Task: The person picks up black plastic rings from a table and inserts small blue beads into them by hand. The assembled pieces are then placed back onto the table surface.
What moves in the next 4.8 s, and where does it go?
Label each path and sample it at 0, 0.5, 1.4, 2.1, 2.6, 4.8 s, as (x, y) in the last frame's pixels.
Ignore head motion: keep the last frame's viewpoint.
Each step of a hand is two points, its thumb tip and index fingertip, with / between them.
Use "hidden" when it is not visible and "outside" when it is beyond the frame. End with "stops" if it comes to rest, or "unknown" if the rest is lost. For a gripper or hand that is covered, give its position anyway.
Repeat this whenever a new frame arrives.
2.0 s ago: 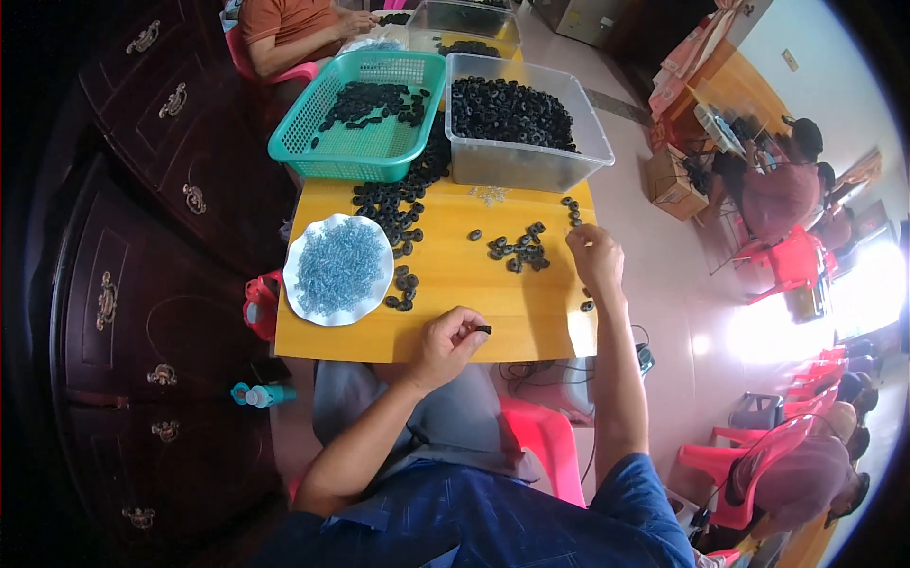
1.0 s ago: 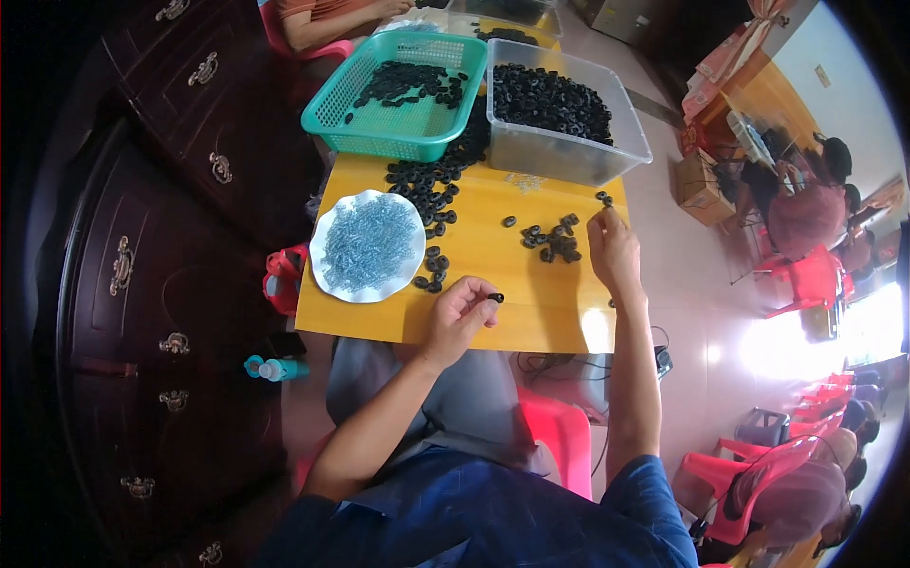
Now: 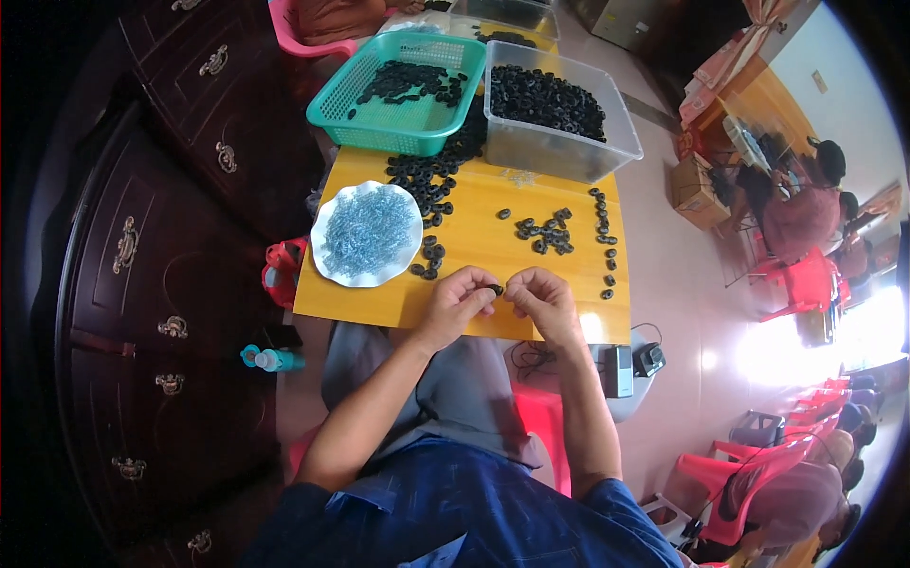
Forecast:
left hand: (488, 291)/(492, 284) (495, 299)/(500, 291) (493, 295)/(495, 290) (492, 293)/(495, 286) (490, 292)/(495, 288) (466, 254)/(490, 252)
right hand: (512, 286)/(511, 287) (511, 296)/(514, 297) (550, 258)/(549, 245) (524, 287)/(519, 284) (510, 293)/(508, 293) (481, 304)/(490, 295)

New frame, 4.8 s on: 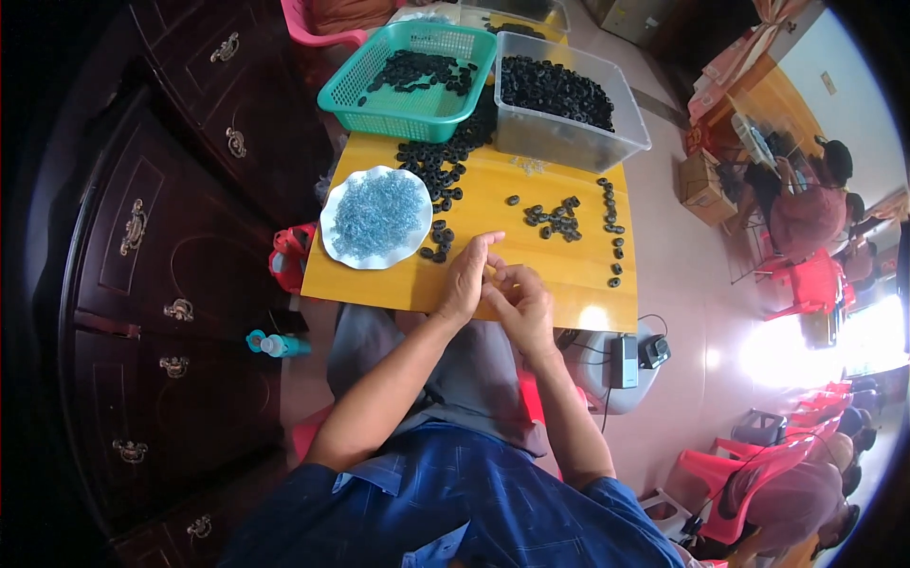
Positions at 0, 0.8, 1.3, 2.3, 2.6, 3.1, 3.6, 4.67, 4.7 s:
black oval plastic ring: hidden (488, 275) (504, 275) (505, 279) (509, 278) (510, 236) hidden hidden hidden
left hand: (476, 238)/(500, 238) (477, 242)/(497, 237) (511, 287)/(512, 257) (515, 284)/(513, 267) (514, 286)/(516, 266) (518, 290)/(512, 259) (514, 287)/(515, 275) (512, 289)/(515, 283) (513, 289)/(516, 283)
right hand: (490, 289)/(499, 280) (492, 283)/(504, 282) (515, 273)/(514, 272) (536, 268)/(518, 272) (529, 269)/(517, 277) (514, 223)/(515, 229) (545, 155)/(546, 150) (545, 175)/(548, 175) (546, 175)/(548, 175)

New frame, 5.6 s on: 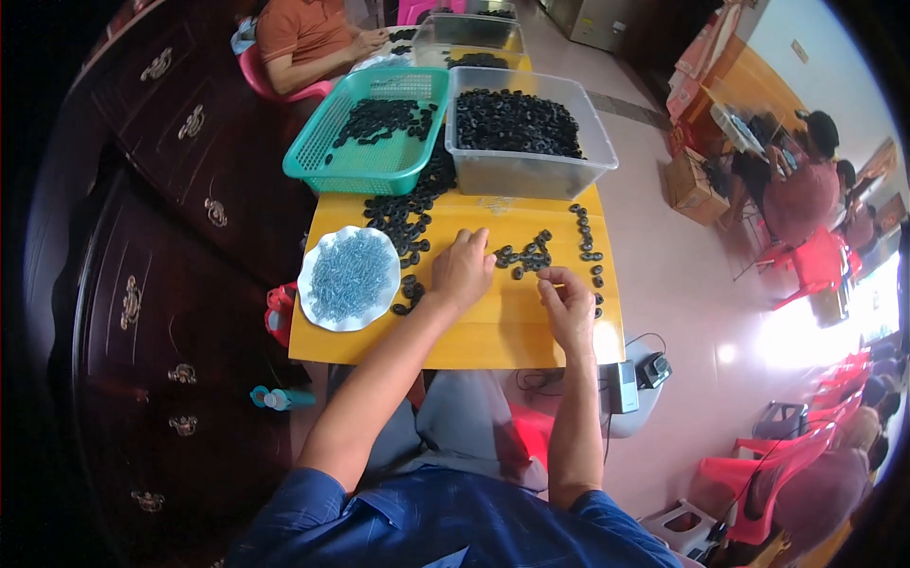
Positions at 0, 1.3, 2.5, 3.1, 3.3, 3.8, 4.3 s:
left hand: (492, 257)/(487, 234) (489, 299)/(495, 290) (490, 303)/(495, 299) (475, 296)/(484, 294) (476, 297)/(486, 292) stops
right hand: (543, 282)/(544, 277) (521, 292)/(519, 287) (510, 303)/(514, 301) (531, 286)/(535, 290) (549, 279)/(554, 273) (541, 281)/(544, 277) (525, 297)/(522, 294)

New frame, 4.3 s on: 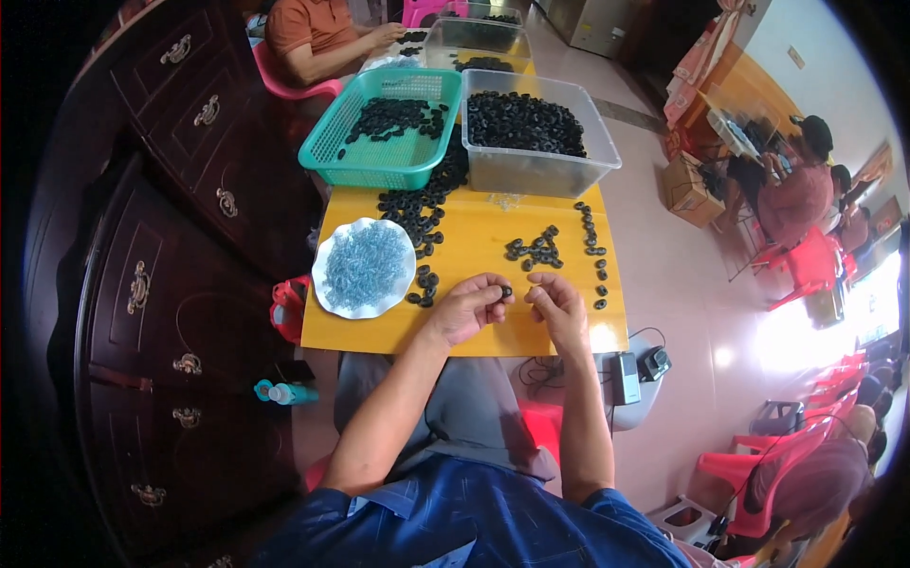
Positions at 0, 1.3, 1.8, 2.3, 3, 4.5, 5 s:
left hand: (495, 287)/(503, 286) (507, 298)/(513, 293) (515, 303)/(516, 298) (521, 310)/(528, 300) (517, 308)/(513, 289) (458, 213)/(465, 198) (497, 270)/(498, 262)
right hand: (535, 287)/(532, 284) (527, 301)/(532, 300) (526, 303)/(533, 304) (527, 312)/(528, 315) (531, 290)/(516, 298) (508, 311)/(512, 314) (508, 312)/(510, 312)

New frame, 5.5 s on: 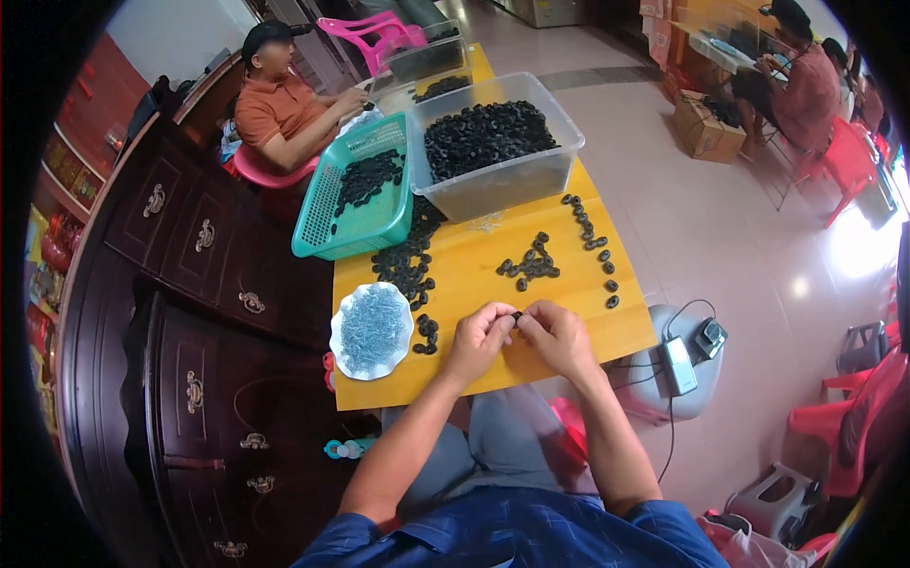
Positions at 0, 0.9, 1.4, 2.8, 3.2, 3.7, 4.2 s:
black oval plastic ring: (516, 315) (482, 320) (480, 316) (489, 319) stops
left hand: (510, 318)/(515, 315) (480, 324)/(486, 322) (480, 322)/(482, 319) (493, 328)/(494, 314) (488, 325)/(494, 314) (493, 330)/(498, 319) (486, 323)/(483, 318)
right hand: (523, 320)/(525, 322) (512, 227)/(513, 220) (512, 221)/(516, 214) (519, 300)/(518, 294) (514, 307)/(516, 305) (510, 314)/(512, 309) (509, 315)/(509, 312)

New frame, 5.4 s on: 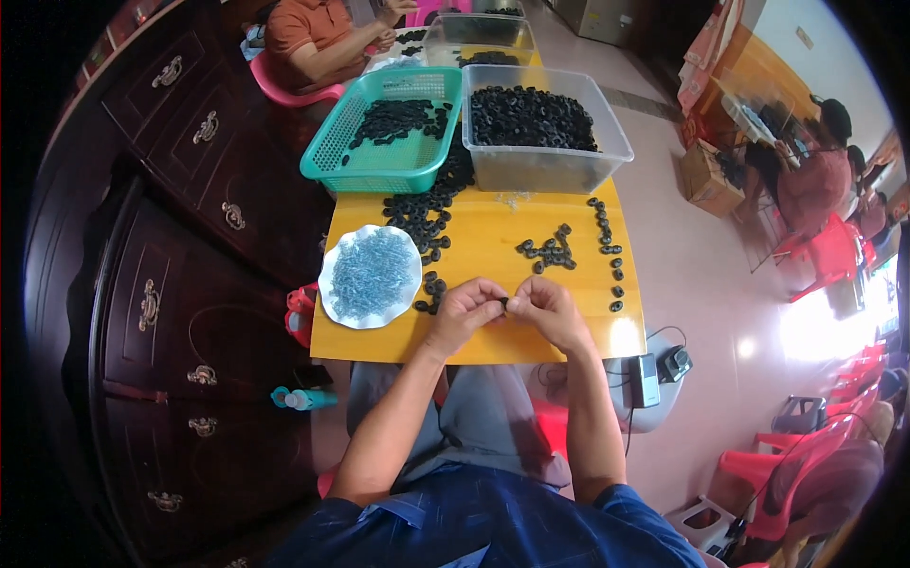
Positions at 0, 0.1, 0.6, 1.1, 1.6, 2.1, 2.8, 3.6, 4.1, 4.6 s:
black oval plastic ring: (505, 302) (505, 301) (502, 288) (502, 290) (500, 290) (503, 294) (505, 298) (509, 301) (516, 280) (516, 281)
left hand: (498, 303)/(503, 295) (504, 308)/(507, 298) (498, 295)/(500, 284) (498, 296)/(501, 288) (496, 297)/(500, 288) (495, 296)/(502, 289) (498, 299)/(499, 293) (505, 303)/(507, 300) (511, 296)/(510, 265) (520, 288)/(519, 266)
right hand: (510, 302)/(517, 304) (511, 300)/(517, 304) (529, 244)/(527, 241) (528, 248)/(532, 244) (521, 285)/(520, 283) (516, 285)/(514, 289) (516, 293)/(517, 293) (521, 301)/(524, 299) (517, 289)/(516, 291) (535, 273)/(517, 281)

